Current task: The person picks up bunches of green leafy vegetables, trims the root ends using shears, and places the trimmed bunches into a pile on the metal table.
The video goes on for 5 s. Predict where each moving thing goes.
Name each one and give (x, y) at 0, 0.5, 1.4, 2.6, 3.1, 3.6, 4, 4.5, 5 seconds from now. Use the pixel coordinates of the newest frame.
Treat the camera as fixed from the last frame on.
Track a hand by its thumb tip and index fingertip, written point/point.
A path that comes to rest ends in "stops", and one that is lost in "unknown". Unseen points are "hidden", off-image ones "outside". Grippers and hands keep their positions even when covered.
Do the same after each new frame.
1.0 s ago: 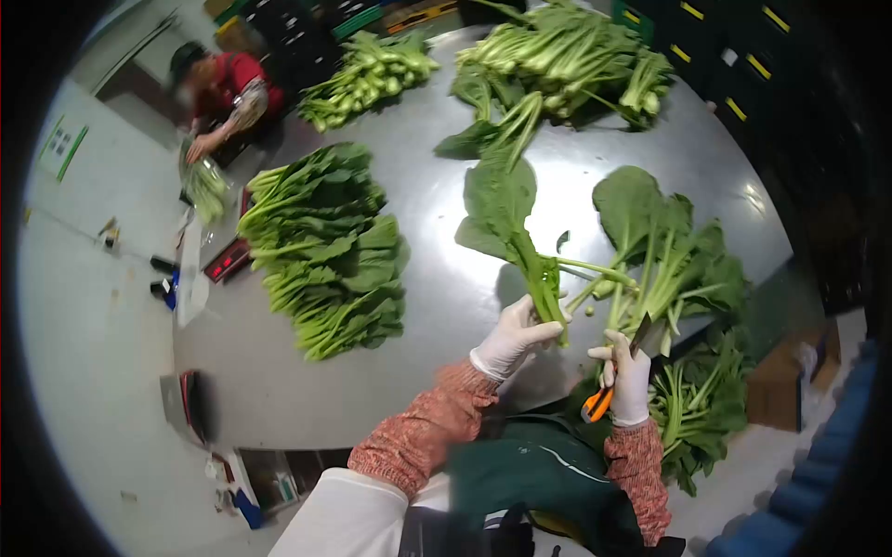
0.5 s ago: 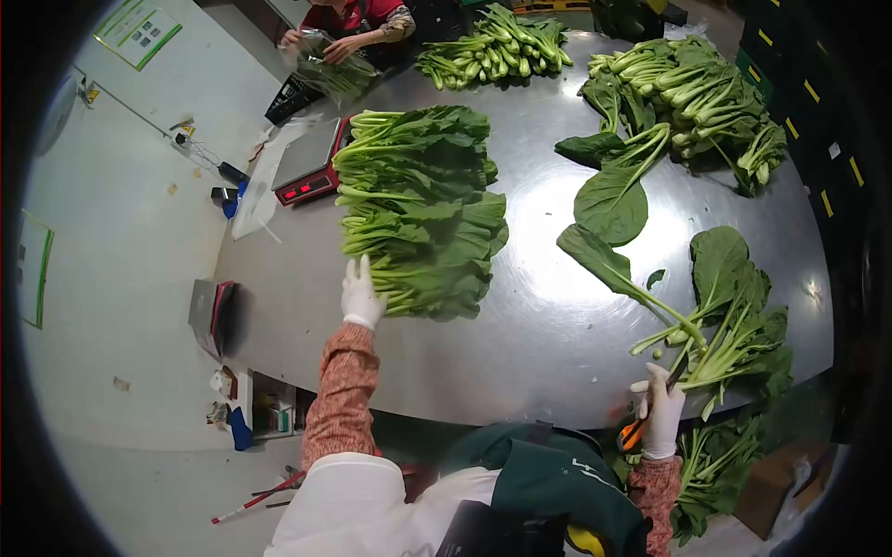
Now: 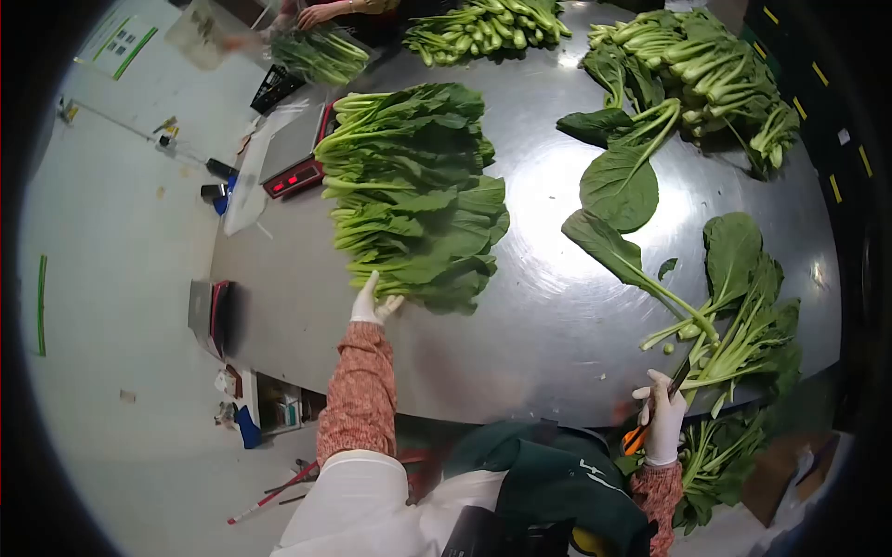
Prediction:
orange-handled shears: (662, 396) (666, 372) hidden hidden (751, 393) (754, 370) (759, 411) (719, 416) (699, 424)
trimmed leafy green stalk: (422, 284) (424, 227) hidden hidden hidden hidden hidden hidden hidden
broad-leafed green vegetable: (626, 167) (626, 167) (626, 167) (649, 115) (656, 263) (693, 338) (716, 243) (732, 283) (704, 263)
bunch of loose leaves and stems: (736, 309) (736, 309) (744, 342) (724, 460) stops
pair of long-stemmed outer leaves: hidden hidden hidden hidden hidden hidden (714, 386) (659, 399) (742, 387)
left hand: (374, 272)/(377, 283) (377, 217)/(381, 216) (674, 199)/(667, 159) (673, 133)/(659, 106) (720, 251)/(721, 235) (733, 355)/(747, 340) (754, 339)/(772, 349) (736, 366)/(741, 343) (714, 330)/(711, 307)

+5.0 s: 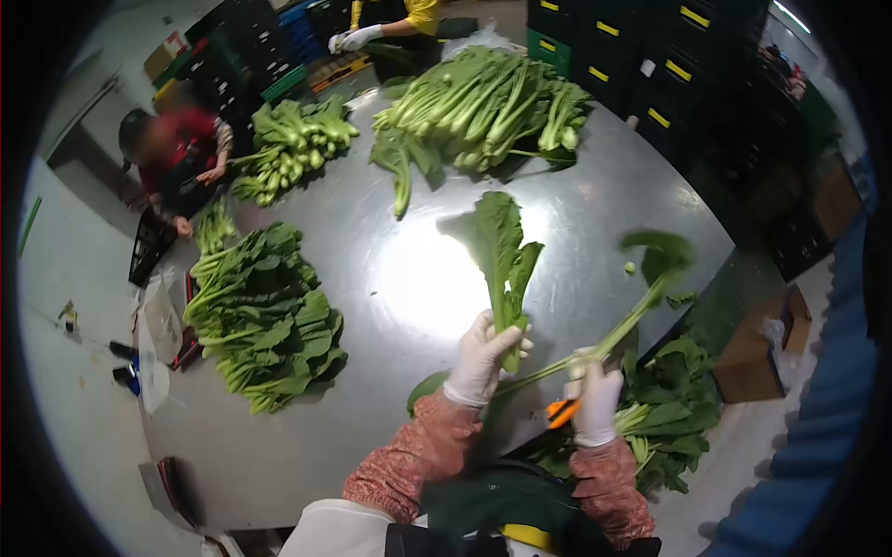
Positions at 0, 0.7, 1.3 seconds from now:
broad-leafed green vegetable: (505, 278) (377, 297) (260, 319)
pair of long-stemmed outer leaves: (592, 354) (542, 369) (543, 363)
left hand: (518, 331)/(513, 314) (380, 352)/(365, 333) (222, 342)/(206, 307)
right hand: (588, 358)/(581, 356) (558, 367)/(551, 366) (550, 369)/(547, 368)

